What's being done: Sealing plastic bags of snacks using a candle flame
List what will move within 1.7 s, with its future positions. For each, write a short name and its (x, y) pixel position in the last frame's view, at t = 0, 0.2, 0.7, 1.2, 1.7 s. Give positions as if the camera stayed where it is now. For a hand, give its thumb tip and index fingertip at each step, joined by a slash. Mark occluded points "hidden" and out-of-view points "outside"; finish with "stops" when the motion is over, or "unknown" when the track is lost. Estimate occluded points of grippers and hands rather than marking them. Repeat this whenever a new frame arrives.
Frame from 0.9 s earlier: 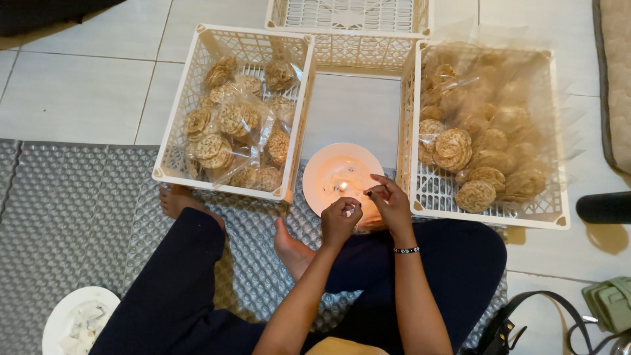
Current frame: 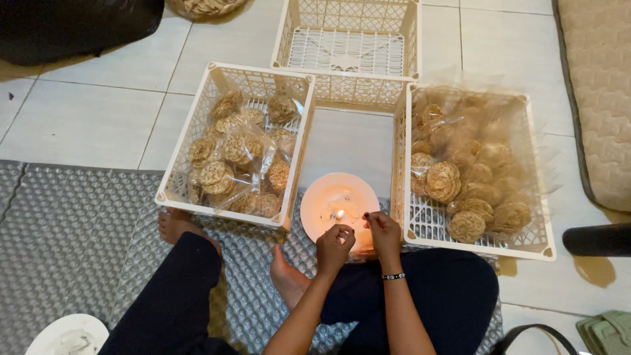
right hand: (366, 213)/(364, 218) (369, 211)/(363, 213) (356, 220)/(356, 220) (358, 218)/(356, 216) (360, 218)/(357, 217)

